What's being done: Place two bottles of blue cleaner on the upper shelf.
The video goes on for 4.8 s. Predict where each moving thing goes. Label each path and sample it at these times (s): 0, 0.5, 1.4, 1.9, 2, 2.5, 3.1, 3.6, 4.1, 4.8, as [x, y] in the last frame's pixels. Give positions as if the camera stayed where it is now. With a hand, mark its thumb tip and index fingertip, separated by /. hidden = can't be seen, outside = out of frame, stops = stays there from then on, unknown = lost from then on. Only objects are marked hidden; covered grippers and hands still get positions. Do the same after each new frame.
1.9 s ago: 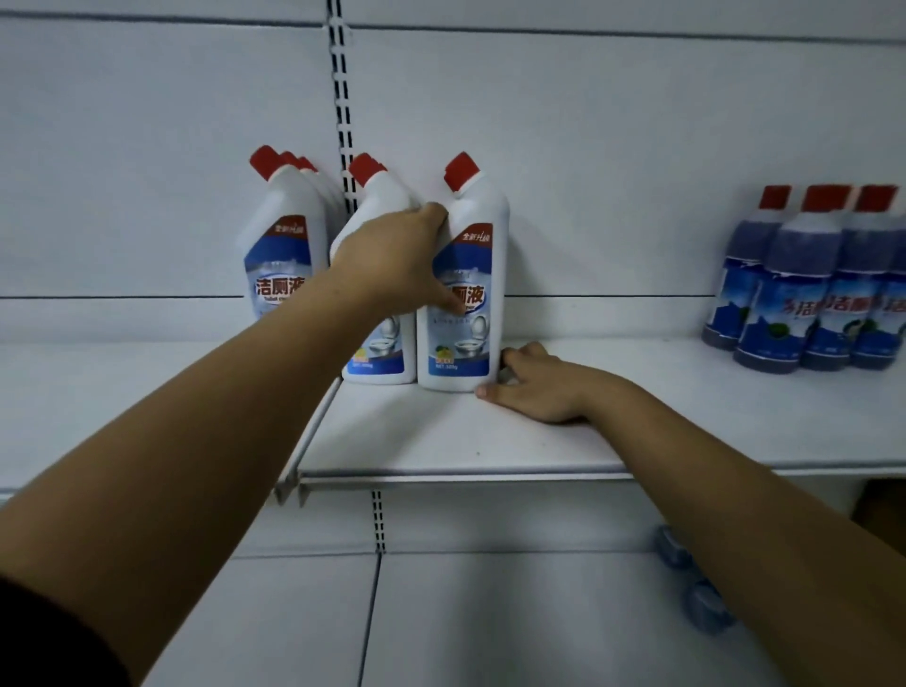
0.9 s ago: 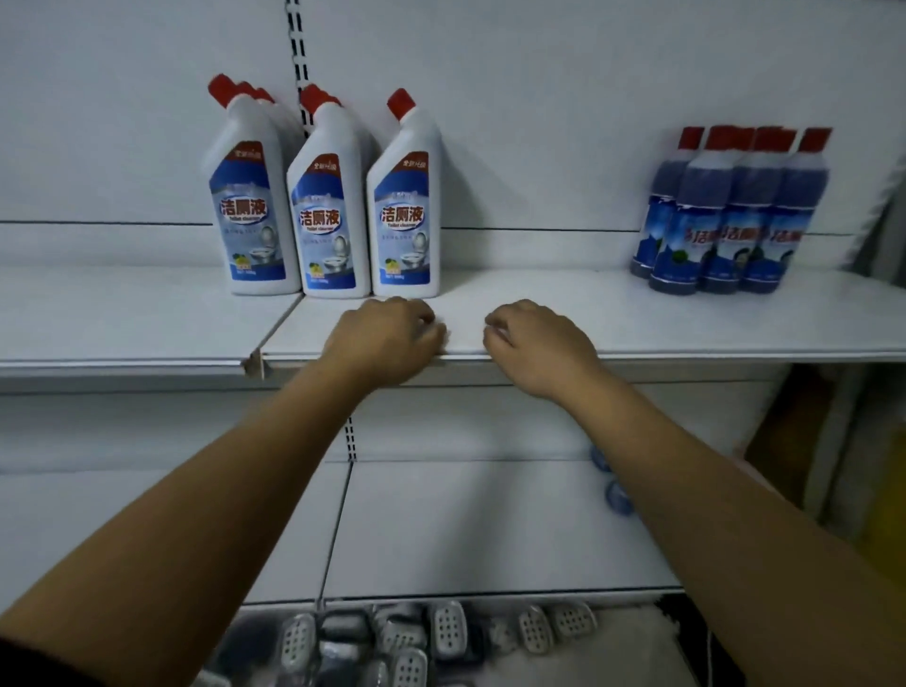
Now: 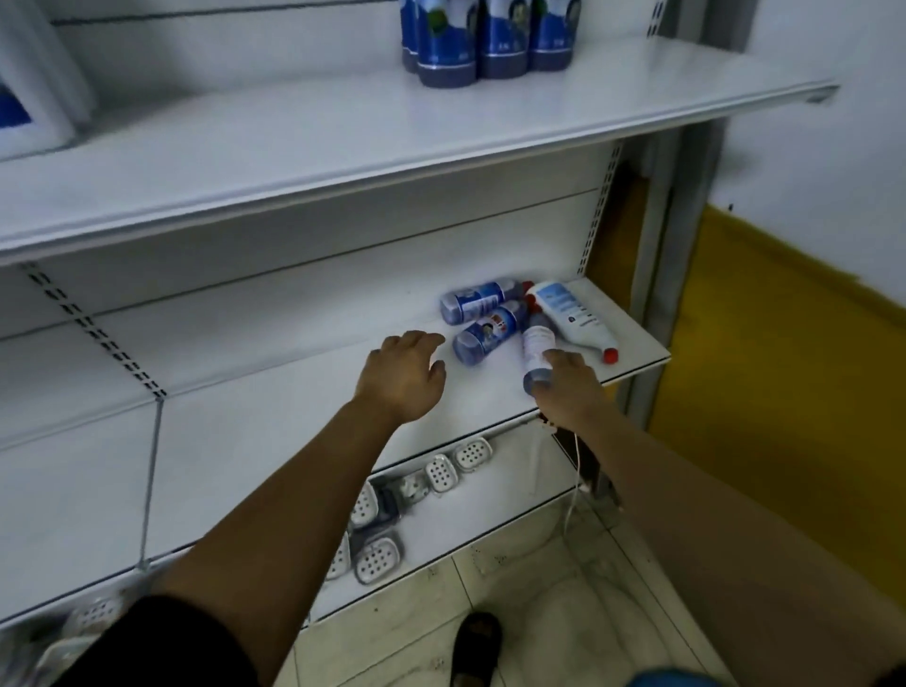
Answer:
blue cleaner bottle with cartoon label: [490, 330] [503, 322] [512, 326] [531, 322] [542, 314] [573, 145] outside outside outside outside
dark blue cleaner bottle with white label: [538, 348] [536, 339] [560, 326] [609, 331] [624, 328] [710, 138] outside outside outside outside
left hand: [438, 363]/[438, 335] [503, 334]/[487, 310] [525, 315]/[525, 323] [552, 320]/[537, 310] [564, 313]/[546, 299] [613, 120]/[578, 118] outside outside outside [456, 104]/[423, 99]
right hand: [533, 379]/[546, 356] [508, 359]/[530, 347] [552, 329]/[558, 331] [574, 331]/[597, 316] [587, 328]/[609, 309] [639, 161]/[673, 135] outside outside [563, 15]/outside [543, 15]/outside

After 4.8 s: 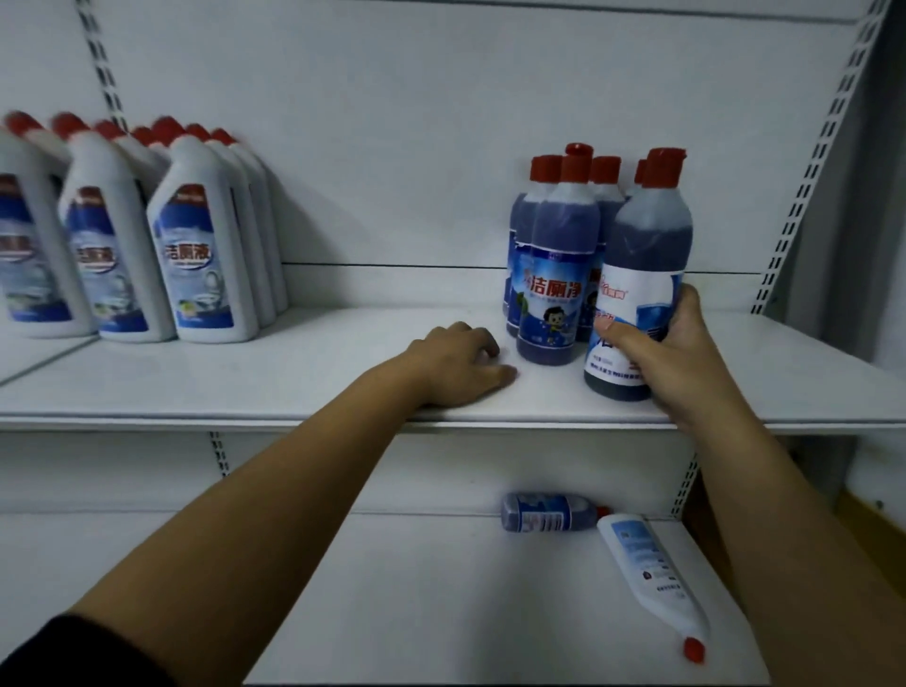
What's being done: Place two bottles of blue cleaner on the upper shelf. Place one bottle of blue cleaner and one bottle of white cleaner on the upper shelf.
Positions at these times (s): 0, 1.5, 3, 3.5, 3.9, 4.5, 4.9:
dark blue cleaner bottle with white label: [640, 279] outside outside outside outside hidden hidden
left hand: [515, 367]/[495, 350] outside outside outside outside outside outside
right hand: [598, 322]/[637, 277] outside outside outside outside outside outside

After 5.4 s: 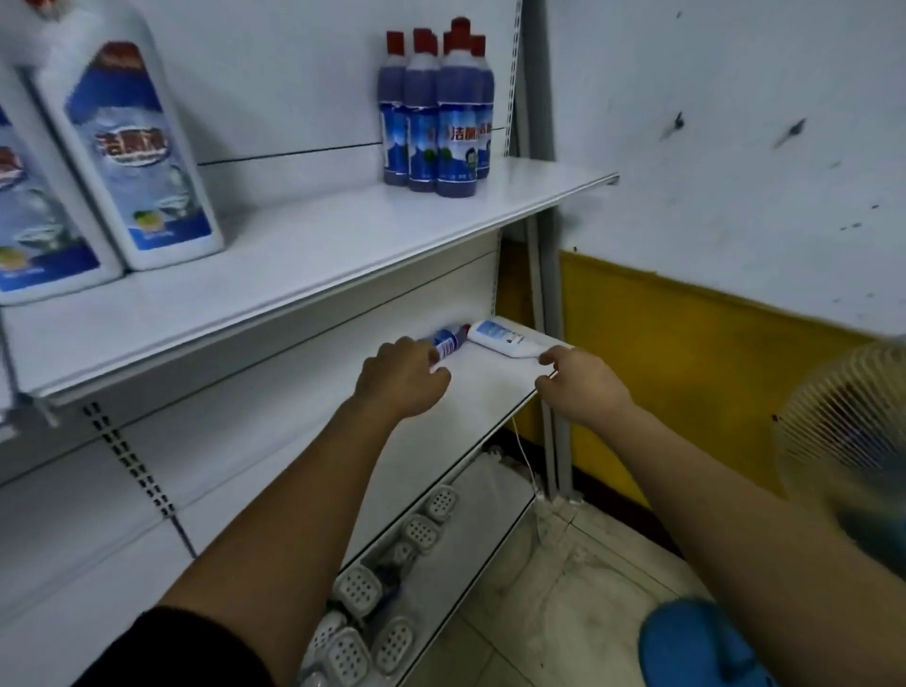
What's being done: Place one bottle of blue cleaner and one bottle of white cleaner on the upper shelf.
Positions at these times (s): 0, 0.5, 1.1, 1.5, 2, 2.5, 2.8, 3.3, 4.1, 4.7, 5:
blue cleaner bottle with cartoon label: [446, 343] [446, 343] [445, 340] [447, 349] [459, 369] [487, 360] [521, 341] [545, 259] [535, 124] [526, 120] [507, 113]
white angled-neck cleaner bottle: [510, 339] [510, 339] [503, 334] [506, 327] [521, 326] [532, 334] [569, 314] [615, 245] [591, 117] [554, 105] [540, 121]
left hand: [446, 369]/[433, 354] [470, 356]/[460, 348] [456, 348]/[438, 332] [459, 359]/[437, 339] [486, 354]/[459, 362] [506, 347]/[503, 349] [523, 318]/[536, 330] [580, 232]/[553, 225] [580, 86]/[550, 83] [556, 98]/[510, 58] [526, 98]/[489, 54]
right hand: [537, 377]/[541, 356] [531, 355]/[537, 344] [530, 359]/[525, 336] [531, 342]/[525, 326] [507, 303]/[514, 303] [530, 326]/[530, 328] [571, 295]/[566, 300] [608, 232]/[601, 229] [586, 102]/[581, 99] [551, 96]/[555, 90] [539, 114]/[540, 107]

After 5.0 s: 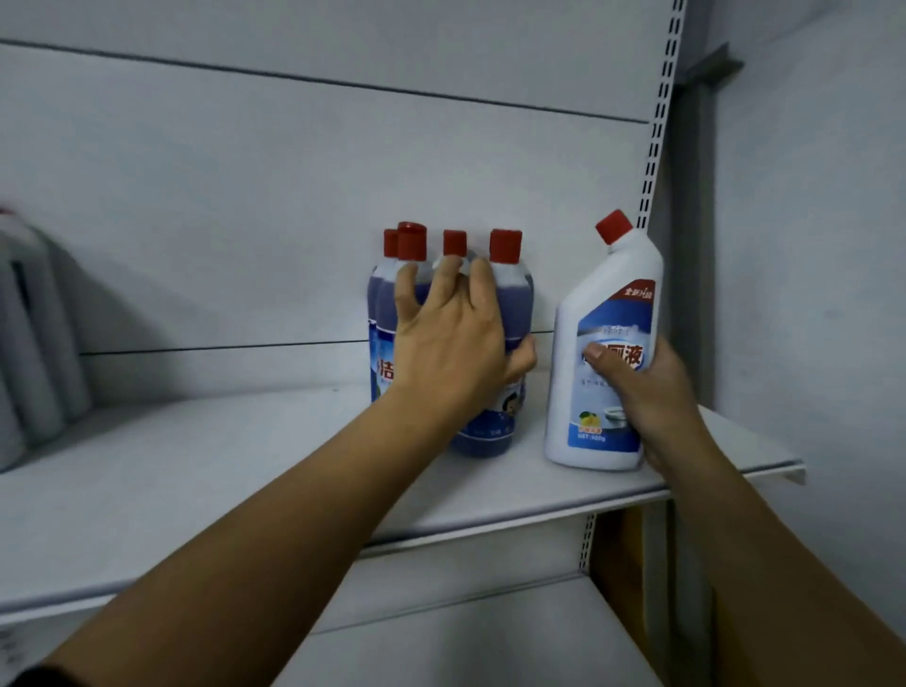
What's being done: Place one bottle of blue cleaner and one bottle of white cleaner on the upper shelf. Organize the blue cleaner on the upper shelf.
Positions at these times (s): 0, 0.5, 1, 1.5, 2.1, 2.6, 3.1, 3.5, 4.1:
blue cleaner bottle with cartoon label: [495, 347] [483, 340] [474, 341] [474, 341] hidden hidden hidden hidden hidden
white angled-neck cleaner bottle: [604, 351] [613, 349] [588, 357] [306, 381] outside outside outside outside outside
left hand: [532, 328]/[476, 263] [506, 337]/[455, 268] [419, 459]/[410, 434] [87, 531]/[110, 489] outside outside outside outside outside
right hand: [583, 348]/[603, 332] [583, 361]/[605, 339] [559, 368]/[585, 342] [301, 396]/[354, 348] outside outside outside outside outside

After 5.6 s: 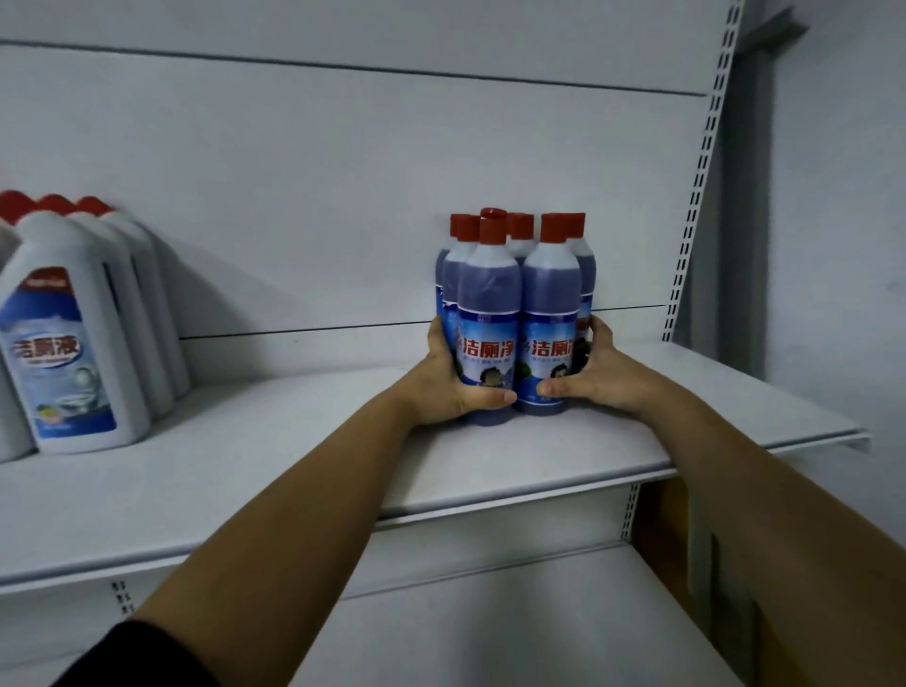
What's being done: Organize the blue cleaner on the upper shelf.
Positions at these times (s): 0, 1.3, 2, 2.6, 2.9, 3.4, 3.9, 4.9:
left hand: [507, 403]/[456, 316] [510, 397]/[461, 323] [505, 400]/[466, 330] [508, 406]/[461, 339] [509, 408]/[459, 342] [507, 404]/[462, 341] [521, 404]/[464, 345] [525, 402]/[460, 349]
right hand: [534, 393]/[573, 316] [540, 397]/[545, 345] [531, 396]/[543, 345] [544, 380]/[551, 338] [534, 401]/[542, 350] [560, 353]/[576, 315] [556, 350]/[567, 319] [563, 354]/[571, 321]

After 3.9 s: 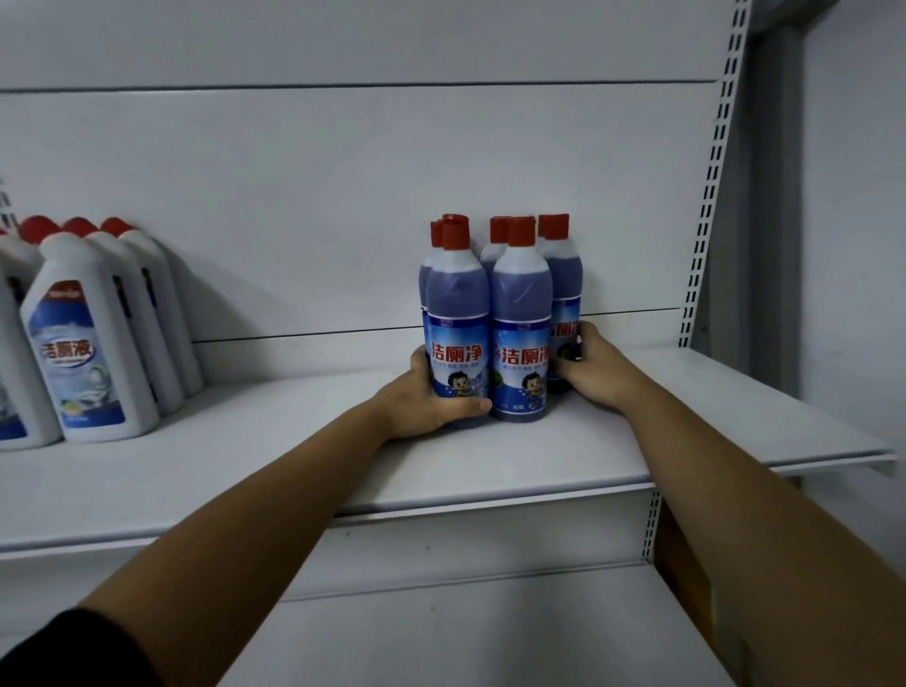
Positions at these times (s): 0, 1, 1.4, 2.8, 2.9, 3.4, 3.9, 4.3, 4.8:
left hand: [493, 410]/[451, 351] [497, 408]/[448, 355] [496, 407]/[451, 357] [500, 407]/[448, 359] [501, 408]/[449, 357] [492, 399]/[454, 349] [493, 395]/[471, 349] stops
right hand: [539, 355]/[557, 324] [547, 360]/[560, 325] [547, 360]/[561, 328] [532, 374]/[569, 304] [531, 374]/[569, 303] [533, 375]/[566, 301] [535, 374]/[567, 303] [536, 373]/[567, 303] [531, 386]/[574, 300]

